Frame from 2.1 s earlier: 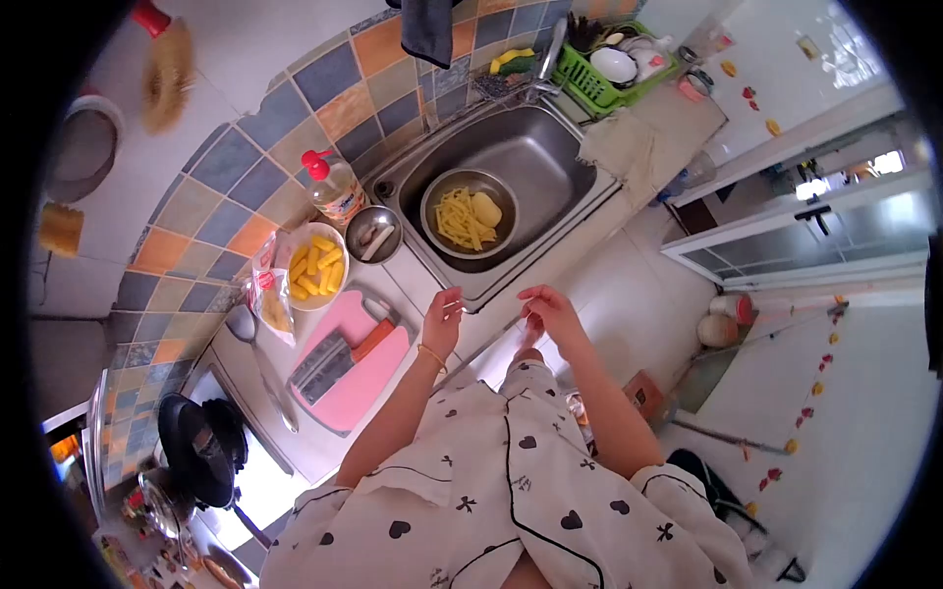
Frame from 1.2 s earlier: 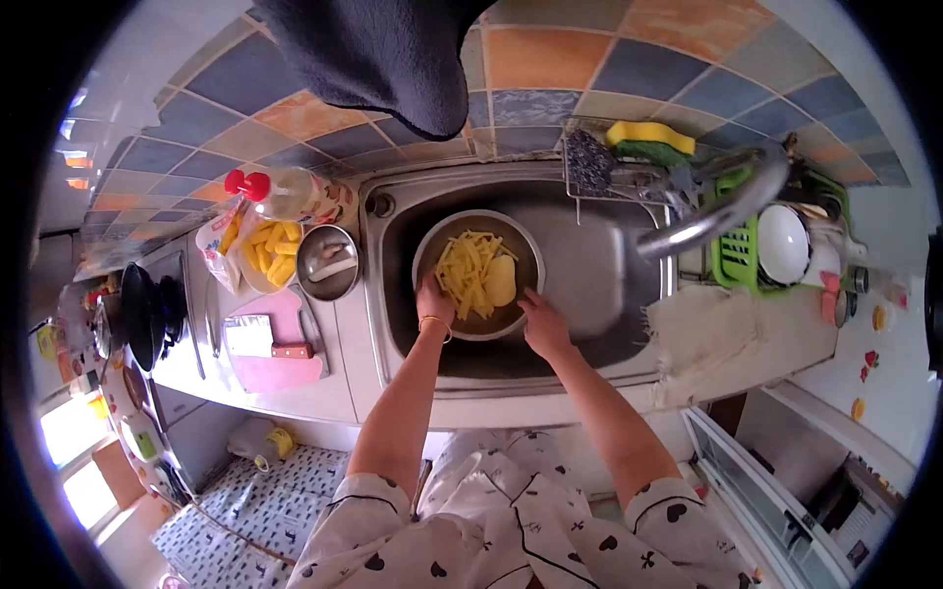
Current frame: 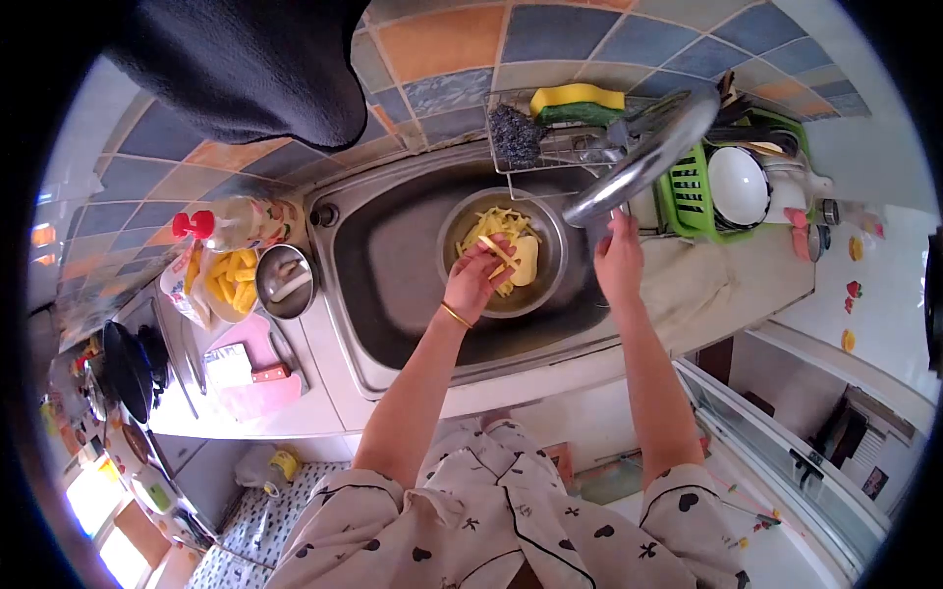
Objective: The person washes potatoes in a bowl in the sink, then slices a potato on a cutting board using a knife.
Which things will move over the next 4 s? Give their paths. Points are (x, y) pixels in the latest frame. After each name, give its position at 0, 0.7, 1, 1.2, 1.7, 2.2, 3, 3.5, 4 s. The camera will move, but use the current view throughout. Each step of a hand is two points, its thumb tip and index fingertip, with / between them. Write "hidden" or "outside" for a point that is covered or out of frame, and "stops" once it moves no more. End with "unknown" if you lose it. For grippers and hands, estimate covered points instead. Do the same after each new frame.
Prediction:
peeled potato: (525, 261) (525, 261) (525, 261) (525, 261) (525, 261) (520, 256) (535, 273) (516, 263) (481, 252)
bunch of potato strips: (495, 244) (490, 247) (490, 247) (490, 247) (490, 247) (490, 247) (503, 238) (504, 266) (504, 266)
chrome faucet handle: (619, 206) (620, 184) (618, 186) (616, 186) (617, 190) (619, 181) (624, 165) stops
left hand: (491, 258)/(500, 240) (489, 288)/(479, 253) (481, 292)/(471, 264) (481, 291)/(471, 264) (480, 274)/(480, 256) (472, 281)/(468, 256) (505, 280)/(514, 247) (469, 281)/(476, 259) (461, 273)/(460, 251)
right hand: (604, 241)/(615, 202) (632, 192)/(652, 159) (628, 196)/(650, 161) (623, 205)/(648, 164) (619, 206)/(648, 164) (512, 262)/(517, 239) (519, 273)/(541, 244) (516, 238)/(509, 237) (481, 230)/(471, 240)

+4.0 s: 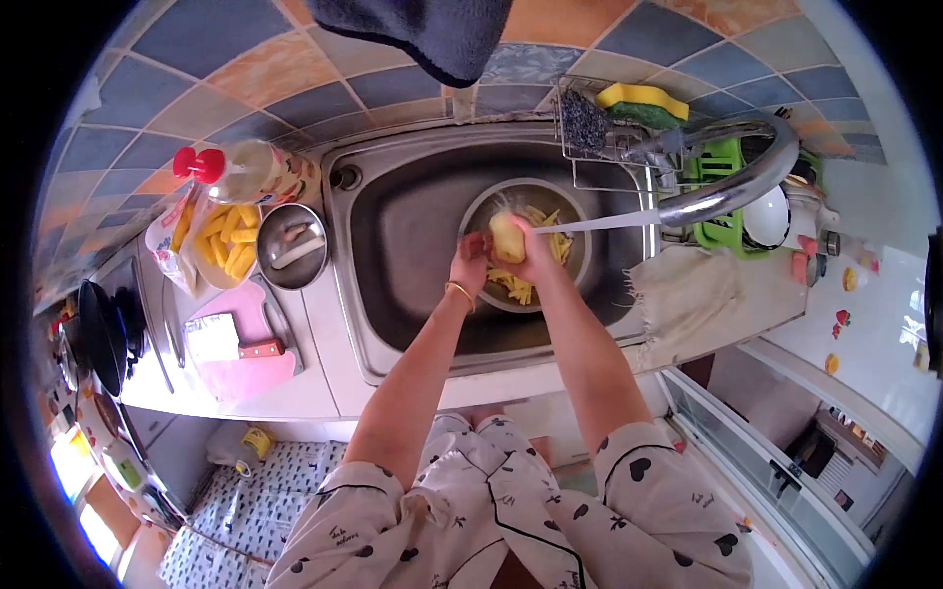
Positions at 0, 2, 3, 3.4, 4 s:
peeled potato: (507, 237) (519, 315) (421, 366) (442, 366) (491, 341)
bunch of potato strips: (530, 255) (530, 255) (530, 255) (548, 279) (553, 286)
left hand: (480, 256)/(480, 233) (447, 337)/(450, 311) (429, 377)/(408, 327) (445, 363)/(425, 335) (495, 335)/(471, 315)
right hand: (510, 214)/(497, 223) (518, 333)/(531, 280) (478, 390)/(488, 334) (530, 346)/(521, 312) (606, 308)/(595, 290)

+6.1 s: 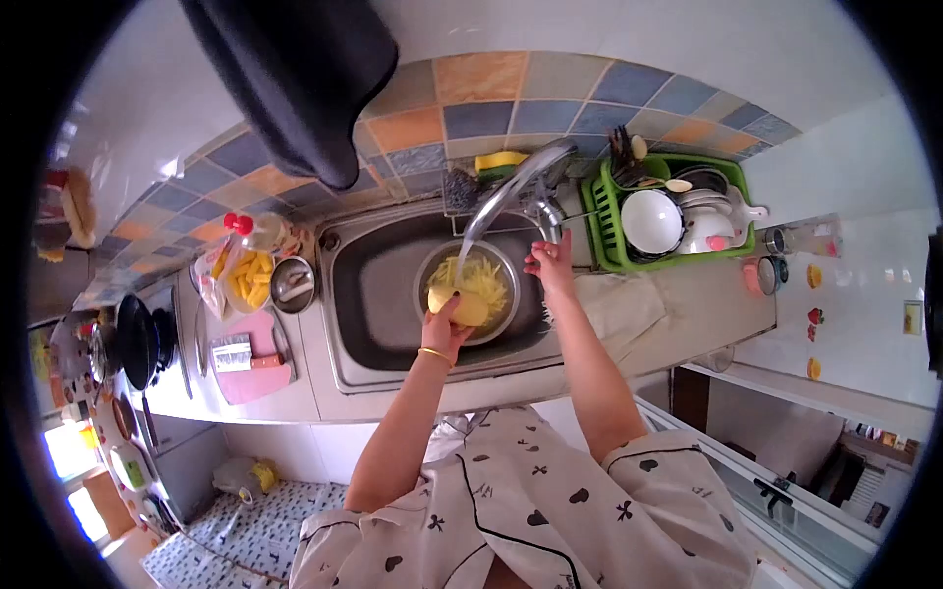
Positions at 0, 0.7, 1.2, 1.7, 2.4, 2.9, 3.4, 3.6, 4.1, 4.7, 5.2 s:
peeled potato: (458, 306) (446, 316) (409, 334) (432, 317) (233, 433) (207, 405) (204, 392) (213, 382) (220, 371) (240, 371) (240, 368)
cleaver with wooden handle: (240, 355) (240, 355) (240, 355) (240, 355) (240, 355) (235, 352) (235, 351) (234, 336) (241, 346) (246, 358) (249, 357)
left hand: (453, 296)/(454, 294) (442, 309)/(441, 306) (418, 331)/(412, 324) (404, 380)/(380, 348) (239, 432)/(228, 421) (208, 414)/(201, 400) (206, 403)/(199, 388) (208, 390)/(213, 380) (212, 368)/(225, 375) (228, 363)/(240, 382) (232, 372)/(231, 368)
right hand: (533, 250)/(568, 232) (537, 232)/(578, 212) (425, 360)/(406, 308) (425, 336)/(432, 303) (249, 444)/(218, 426) (253, 369)/(237, 353) (245, 375)/(240, 352) (236, 369)/(241, 359) (239, 385)/(245, 383) (247, 391)/(252, 378) (251, 387)/(256, 375)

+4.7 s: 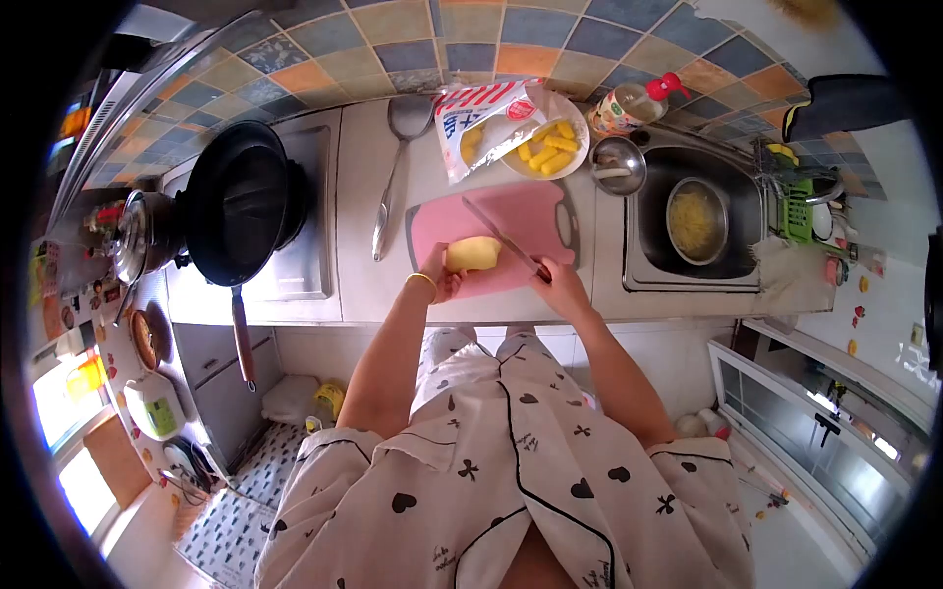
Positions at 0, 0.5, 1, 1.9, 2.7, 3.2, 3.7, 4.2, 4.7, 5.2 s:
peeled potato: (473, 253) (472, 248) (476, 242) (493, 250) (478, 244) stops
cleaver with wooden handle: (502, 236) (503, 235) (507, 240) (517, 230) (502, 238) (490, 243) (488, 244) (488, 243) (488, 243) (476, 238)
left hand: (449, 240)/(470, 268) (464, 252)/(444, 249) (483, 247)/(456, 234) (498, 259)/(477, 235) (480, 262)/(485, 246) stops
right hand: (532, 278)/(532, 261) (535, 273)/(534, 257) (539, 280)/(538, 267) (545, 273)/(544, 257) (538, 264)/(538, 256) (534, 264)/(537, 254) (532, 264)/(539, 256) (532, 262)/(538, 254) (534, 259)/(536, 251) (514, 247)/(520, 247)

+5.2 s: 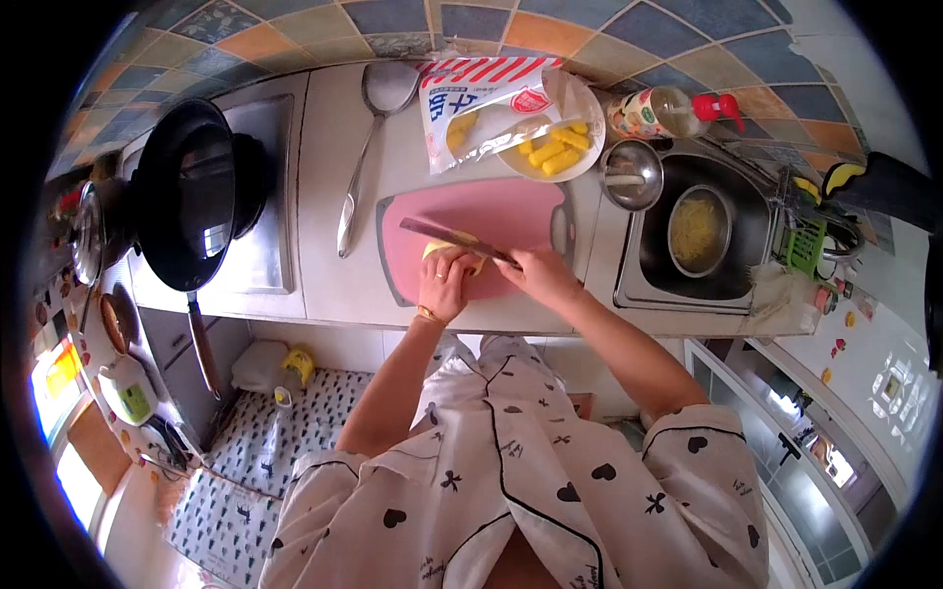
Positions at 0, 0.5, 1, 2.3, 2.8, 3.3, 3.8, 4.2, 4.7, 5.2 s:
cleaver with wooden handle: (457, 240) (480, 266) (483, 269) (481, 262) (453, 242) (486, 270) (488, 270) (488, 269) (481, 265) (457, 244)
right hand: (499, 262)/(506, 259) (533, 300)/(531, 279) (535, 302)/(536, 287) (536, 298)/(540, 285) (498, 267)/(507, 264) (540, 307)/(537, 283) (543, 305)/(542, 284) (543, 305)/(542, 287) (535, 298)/(533, 281) (501, 272)/(509, 269)

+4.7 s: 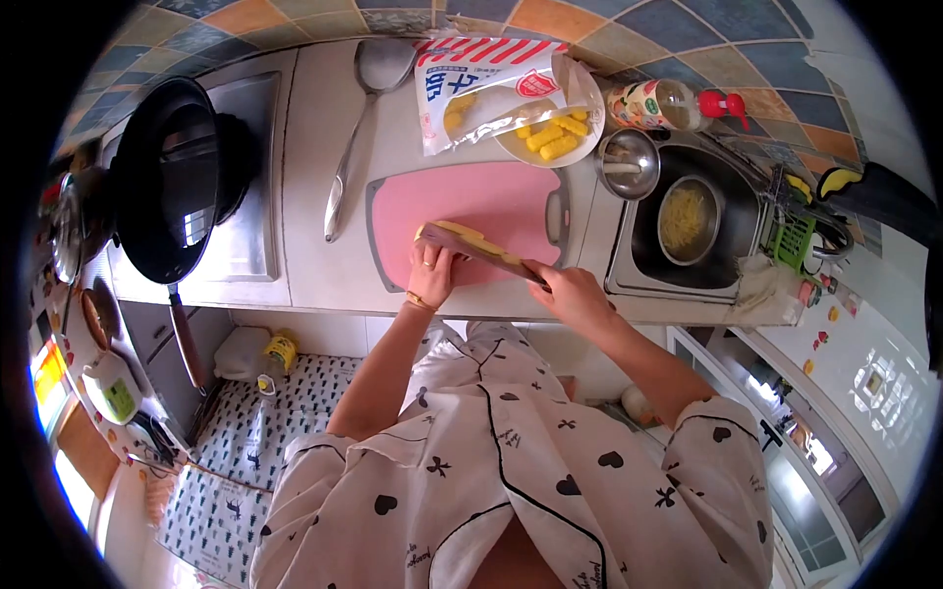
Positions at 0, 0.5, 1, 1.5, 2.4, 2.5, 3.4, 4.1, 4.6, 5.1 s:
cleaver with wooden handle: (476, 250) (451, 229) (481, 260) (480, 258) (453, 236) (446, 232) (476, 265) (475, 261) (461, 252) (454, 229)
right hand: (531, 285)/(529, 268) (496, 258)/(504, 254) (538, 300)/(538, 283) (539, 296)/(540, 282) (501, 266)/(510, 263) (495, 261)/(506, 260) (529, 303)/(529, 285) (530, 298)/(529, 284) (514, 288)/(520, 278) (498, 261)/(503, 262)

